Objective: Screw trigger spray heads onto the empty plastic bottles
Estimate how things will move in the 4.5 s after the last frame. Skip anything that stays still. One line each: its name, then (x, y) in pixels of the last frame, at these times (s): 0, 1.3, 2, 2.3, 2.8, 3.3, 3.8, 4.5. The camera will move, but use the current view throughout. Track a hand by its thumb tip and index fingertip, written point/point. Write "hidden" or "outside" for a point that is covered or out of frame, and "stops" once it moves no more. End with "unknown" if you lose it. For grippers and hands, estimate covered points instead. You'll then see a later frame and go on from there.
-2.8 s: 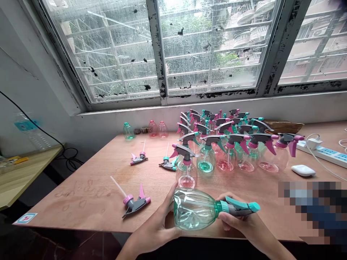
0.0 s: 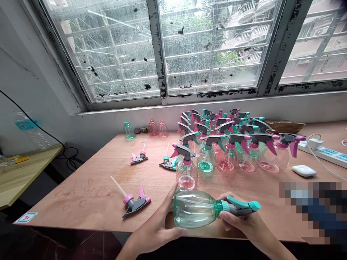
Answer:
left hand: (184, 232)/(177, 183) (182, 225)/(175, 183) (185, 231)/(176, 183) (184, 226)/(176, 183) (185, 232)/(177, 184) stops

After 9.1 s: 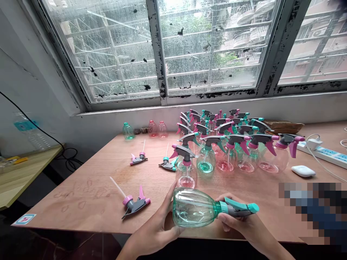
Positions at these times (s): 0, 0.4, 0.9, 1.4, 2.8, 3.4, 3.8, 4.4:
green plastic bottle: (194, 208) (194, 208) (193, 208) (193, 209) (197, 211) (198, 212) (201, 219) (196, 222)
teal and gray spray head: (236, 209) (237, 208) (237, 209) (237, 209) (242, 205) (244, 214) (245, 207) (250, 228)
left hand: (183, 228)/(176, 184) (182, 230)/(176, 184) (184, 230)/(179, 186) (184, 229)/(178, 187) (185, 241)/(176, 185) (184, 250)/(178, 186) (183, 242)/(180, 192) outside/(179, 191)
right hand: (219, 213)/(217, 206) (219, 212)/(218, 205) (219, 213)/(218, 205) (220, 213)/(218, 208) (223, 211)/(221, 212) (223, 216)/(221, 212) (225, 207)/(229, 223) (226, 227)/(220, 222)

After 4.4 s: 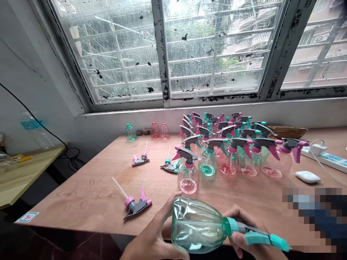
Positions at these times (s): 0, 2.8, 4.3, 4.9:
green plastic bottle: (198, 225) (213, 181) stops
teal and gray spray head: (254, 234) (217, 156) stops
pink plastic bottle: (165, 131) (165, 131) (174, 212) (190, 216)
pink and gray spray head: (138, 207) (138, 207) (270, 224) (234, 215)
left hand: outside/(182, 194) (169, 128)/(167, 125) (181, 226)/(179, 196) (184, 215)/(184, 191)
right hand: (230, 231)/(222, 227) (192, 231)/(190, 235) (252, 226)/(244, 211) (220, 208)/(214, 206)

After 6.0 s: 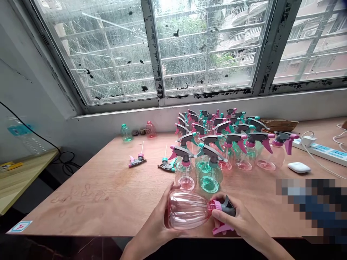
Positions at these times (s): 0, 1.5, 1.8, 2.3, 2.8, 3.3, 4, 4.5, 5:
left hand: (187, 234)/(175, 182) (181, 228)/(171, 183) (182, 233)/(170, 183) (181, 230)/(170, 183) (181, 233)/(170, 184) (178, 227)/(170, 184) (181, 234)/(170, 184) (178, 227)/(171, 184) (179, 228)/(170, 184)

